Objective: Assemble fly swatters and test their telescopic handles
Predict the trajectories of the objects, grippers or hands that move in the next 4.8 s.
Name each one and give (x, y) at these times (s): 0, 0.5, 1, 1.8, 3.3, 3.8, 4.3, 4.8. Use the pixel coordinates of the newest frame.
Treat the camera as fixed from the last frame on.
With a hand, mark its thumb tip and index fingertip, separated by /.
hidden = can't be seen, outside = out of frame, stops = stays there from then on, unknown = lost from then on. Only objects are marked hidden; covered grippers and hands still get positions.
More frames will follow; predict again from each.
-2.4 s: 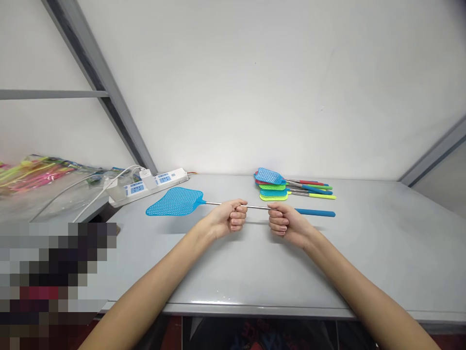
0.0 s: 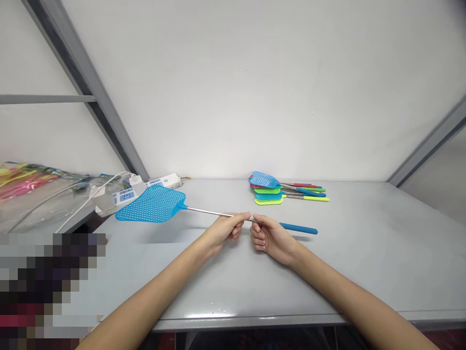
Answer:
blue telescopic fly swatter: (217, 214) (210, 213) (210, 213) (204, 213) (209, 218) (204, 219) (200, 217) (198, 219)
left hand: (250, 214)/(236, 228) (248, 211)/(240, 228) (249, 212)/(242, 227) (255, 217)/(248, 227) (251, 215)/(252, 234) (255, 214)/(254, 233) (254, 211)/(255, 231) (253, 215)/(250, 238)
right hand: (257, 217)/(259, 231) (258, 214)/(263, 230) (262, 213)/(265, 229) (263, 212)/(265, 230) (264, 210)/(267, 228) (260, 214)/(261, 232) stops

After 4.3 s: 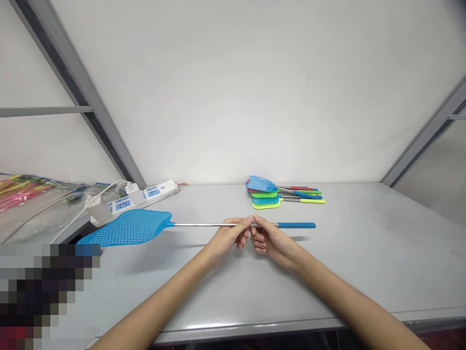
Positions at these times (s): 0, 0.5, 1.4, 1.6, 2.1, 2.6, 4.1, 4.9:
blue telescopic fly swatter: (197, 225) (195, 226) (198, 218) (198, 217) (202, 214) (203, 215) (212, 207) (205, 209)
left hand: (251, 217)/(253, 237) (250, 220)/(247, 243) (245, 216)/(230, 228) (243, 214)/(228, 226) (239, 211)/(225, 224) (237, 211)/(224, 223) (224, 205)/(210, 215) (235, 207)/(231, 224)
right hand: (258, 217)/(257, 236) (256, 220)/(260, 239) (263, 216)/(276, 229) (265, 215)/(280, 227) (269, 213)/(282, 226) (270, 213)/(284, 224) (277, 208)/(291, 215) (269, 213)/(280, 227)

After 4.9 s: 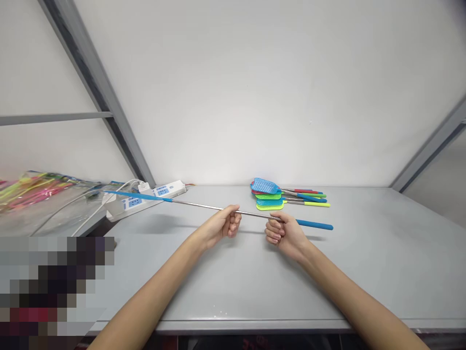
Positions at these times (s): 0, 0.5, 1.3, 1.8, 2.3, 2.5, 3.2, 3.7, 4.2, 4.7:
blue telescopic fly swatter: (211, 208) (197, 216) (185, 216) (187, 215) (187, 214) (187, 215) (183, 219) (182, 217) (178, 217) (174, 221)
left hand: (239, 207)/(235, 223) (253, 218)/(255, 238) (254, 218)/(261, 241) (253, 217)/(259, 240) (253, 218)/(259, 239) (252, 218)/(259, 239) (253, 220)/(259, 240) (252, 220)/(261, 238) (251, 220)/(260, 240) (251, 219)/(261, 232)
right hand: (272, 214)/(282, 228) (259, 221)/(264, 239) (261, 219)/(266, 240) (260, 221)/(265, 241) (259, 223)/(264, 240) (259, 223)/(264, 239) (258, 224)/(264, 239) (258, 224)/(264, 239) (258, 224)/(264, 239) (261, 221)/(272, 232)

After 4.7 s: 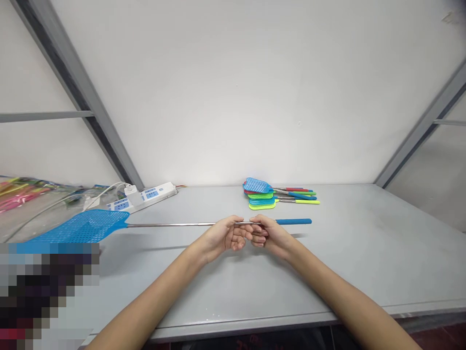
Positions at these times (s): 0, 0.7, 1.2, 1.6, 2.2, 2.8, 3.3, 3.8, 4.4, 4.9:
blue telescopic fly swatter: (163, 225) (177, 218) (182, 218) (183, 217) (179, 216) (180, 214) (181, 209) (174, 210) (162, 212) (166, 217)
left hand: (243, 219)/(253, 231) (243, 215)/(255, 222) (241, 214)/(250, 221) (239, 213)/(248, 220) (237, 212)/(245, 219) (234, 210)/(242, 217) (222, 208)/(229, 215) (224, 206)/(230, 216) (239, 213)/(238, 226) (245, 218)/(248, 233)
right hand: (253, 221)/(264, 230) (255, 216)/(268, 223) (257, 214)/(270, 222) (261, 213)/(274, 221) (264, 212)/(277, 219) (267, 210)/(281, 217) (268, 209)/(282, 216) (269, 208)/(284, 217) (257, 216)/(265, 232) (250, 221)/(256, 239)

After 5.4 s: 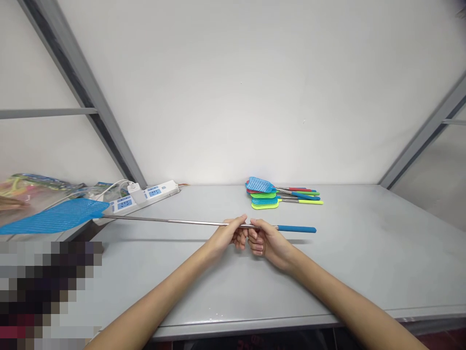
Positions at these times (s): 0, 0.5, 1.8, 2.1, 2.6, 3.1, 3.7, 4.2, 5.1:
blue telescopic fly swatter: (158, 220) (156, 216) (162, 213) (165, 212) (174, 217) (158, 215) (158, 219) (143, 222) (154, 219)
left hand: (246, 216)/(253, 237) (236, 209)/(248, 232) (235, 204)/(247, 226) (235, 203)/(245, 227) (239, 207)/(239, 230) (251, 219)/(252, 237) (250, 221)/(252, 244) (249, 223)/(247, 247) (250, 224)/(254, 243)
right hand: (254, 221)/(259, 238) (254, 222)/(258, 238) (263, 216)/(271, 230) (264, 215)/(273, 228) (267, 213)/(277, 227) (257, 218)/(263, 238) (256, 218)/(259, 242) (251, 225)/(261, 239) (252, 226)/(259, 241)

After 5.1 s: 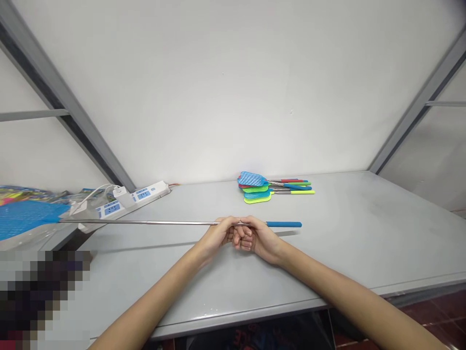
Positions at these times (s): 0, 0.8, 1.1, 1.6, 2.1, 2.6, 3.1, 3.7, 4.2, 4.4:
blue telescopic fly swatter: (138, 223) (143, 227) (149, 223) (145, 216) (146, 212) (145, 211) (144, 211) (143, 207) (143, 206) (141, 198)
left hand: (240, 219)/(245, 237) (240, 217)/(233, 228) (243, 213)/(234, 224) (235, 208)/(225, 218) (230, 206)/(219, 215) (228, 206)/(216, 214) (224, 205)/(211, 215) (215, 203)/(201, 211) (214, 201)/(199, 213) (215, 197)/(203, 212)
right hand: (243, 221)/(250, 235) (247, 217)/(259, 229) (253, 212)/(267, 223) (255, 207)/(271, 216) (259, 205)/(275, 213) (262, 205)/(276, 212) (258, 205)/(273, 213) (263, 202)/(278, 209) (265, 198)/(280, 208) (262, 200)/(275, 212)

